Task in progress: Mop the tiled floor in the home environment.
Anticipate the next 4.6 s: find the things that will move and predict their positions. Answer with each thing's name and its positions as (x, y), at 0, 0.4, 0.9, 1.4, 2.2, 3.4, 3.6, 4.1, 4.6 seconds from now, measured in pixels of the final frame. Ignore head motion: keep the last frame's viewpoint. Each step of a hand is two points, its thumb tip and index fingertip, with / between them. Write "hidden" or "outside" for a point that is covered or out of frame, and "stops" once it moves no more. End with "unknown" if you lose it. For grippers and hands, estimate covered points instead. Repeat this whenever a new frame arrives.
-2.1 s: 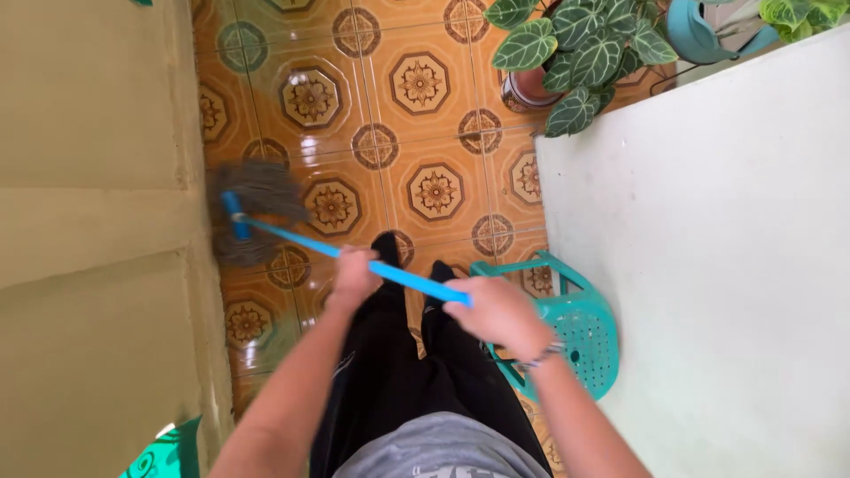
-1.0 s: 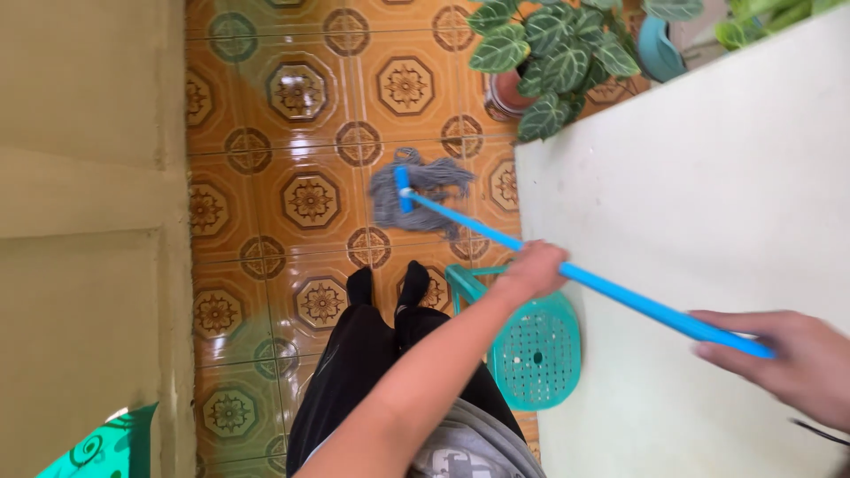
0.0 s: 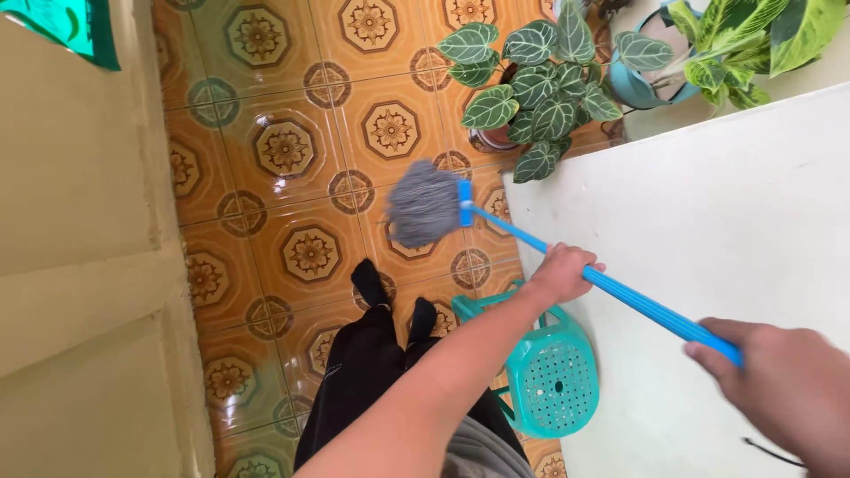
string mop with blue handle: (526, 238) (515, 220) (260, 243) (431, 193) (270, 411) (498, 368) (375, 458) (428, 399) (466, 367)
left hand: (597, 264)/(587, 271) (594, 254)/(589, 250) (332, 255)/(330, 254) (505, 195)/(502, 197) (345, 377)/(341, 381) (570, 388)/(567, 385) (432, 410)/(429, 415) (500, 366)/(495, 367) (541, 358)/(537, 353)
right hand: (690, 352)/(713, 342) (735, 308)/(739, 288) (397, 274)/(399, 268) (630, 208)/(626, 196) (395, 434)/(394, 416) (725, 426)/(717, 389) outside/(510, 473) (616, 420)/(608, 394) unknown

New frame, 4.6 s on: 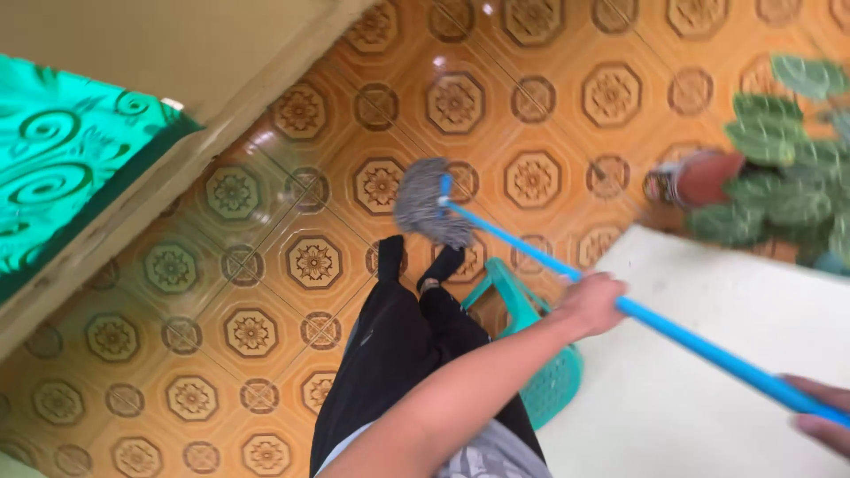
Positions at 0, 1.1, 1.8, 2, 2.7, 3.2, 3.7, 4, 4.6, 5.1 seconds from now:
string mop with blue handle: (545, 259) (452, 157) (217, 238) (335, 189) (353, 180) (351, 237) (587, 217) (515, 159) (550, 98) (768, 200)
left hand: (624, 312)/(621, 307) (522, 197)/(524, 193) (314, 249)/(313, 251) (437, 199)/(428, 214) (437, 213)/(442, 213) (432, 265)/(428, 267) (641, 271)/(641, 270) (559, 222)/(556, 218) (595, 194)/(575, 194) (717, 286)/(698, 275)

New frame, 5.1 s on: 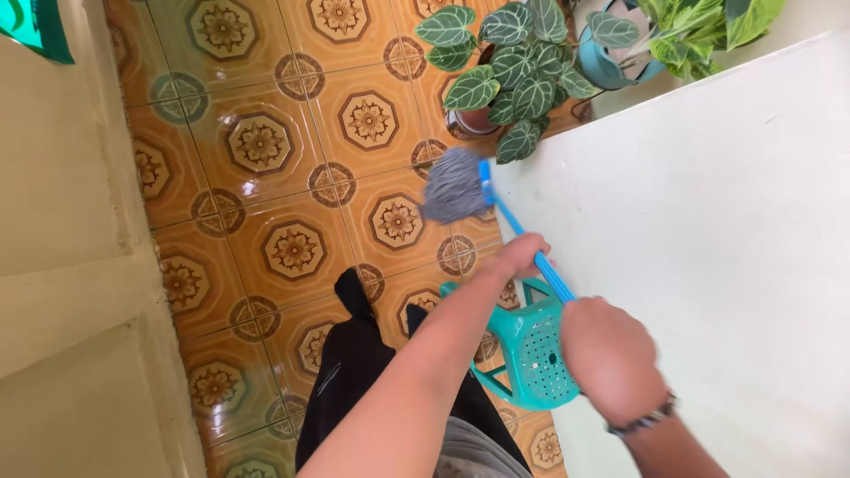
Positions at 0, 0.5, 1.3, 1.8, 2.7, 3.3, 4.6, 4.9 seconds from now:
string mop with blue handle: (515, 224) (441, 223) (389, 89) (445, 12) outside outside outside outside
left hand: (555, 261)/(541, 263) (511, 250)/(507, 247) (470, 112)/(458, 130) (508, 58)/(504, 56) outside outside outside outside
right hand: (594, 339)/(597, 343) (613, 305)/(615, 281) (587, 78)/(572, 76) outside/(636, 9) outside outside outside outside

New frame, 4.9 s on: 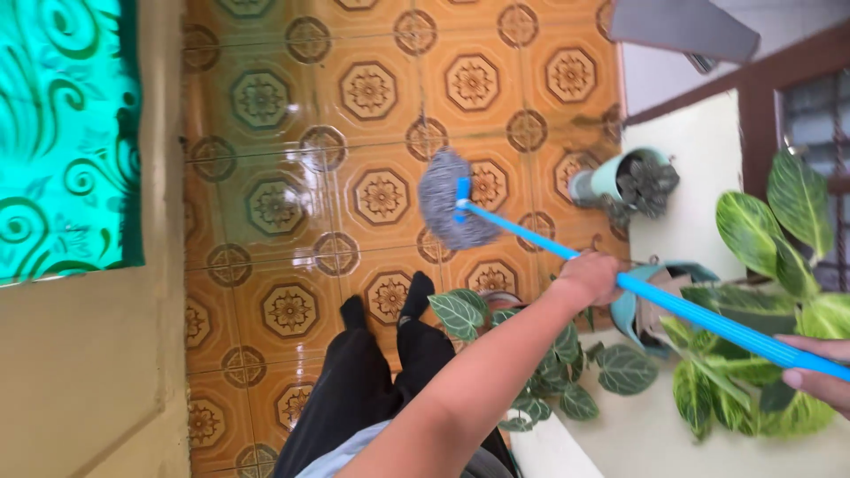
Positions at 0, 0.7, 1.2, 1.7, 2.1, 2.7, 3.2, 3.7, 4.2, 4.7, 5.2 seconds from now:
string mop with blue handle: (547, 244) (304, 145) (554, 61) (486, 71) (228, 55) (553, 23) outside outside outside outside outside
left hand: (618, 291)/(615, 284) (391, 182)/(375, 186) (615, 118)/(596, 123) (560, 102)/(557, 99) (309, 119)/(305, 119) (605, 99)/(605, 93) (756, 42)/(751, 41) outside outside outside outside
right hand: (775, 370)/(765, 340) (429, 173)/(430, 167) (610, 107)/(622, 99) (725, 101)/(714, 87) (342, 69)/(342, 79) outside/(793, 1) outside outside outside outside outside

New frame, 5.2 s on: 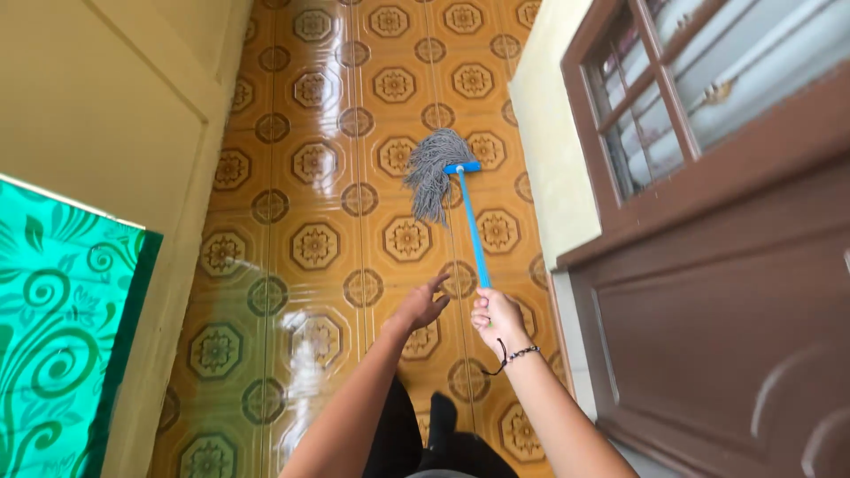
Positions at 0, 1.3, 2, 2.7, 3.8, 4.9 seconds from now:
string mop with blue handle: (471, 223) outside outside outside outside outside
left hand: (448, 299)/(447, 272) outside outside outside outside outside
right hand: (480, 289)/(485, 294) outside outside outside outside outside

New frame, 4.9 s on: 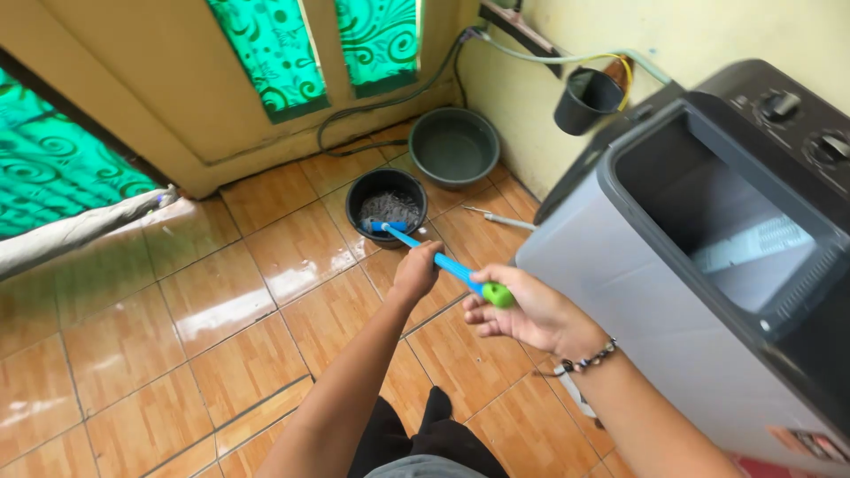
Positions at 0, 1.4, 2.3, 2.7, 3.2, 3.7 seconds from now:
string mop with blue handle: (420, 248) (410, 64) (397, 85) (382, 57) (358, 38) (358, 38)
left hand: (436, 260)/(440, 255) (420, 57)/(395, 37) (403, 100)/(387, 92) (382, 63)/(364, 57) (367, 72)/(356, 70) (349, 157)/(342, 150)
right hand: (480, 273)/(477, 282) outside outside outside (393, 29)/(396, 27) (397, 107)/(392, 114)

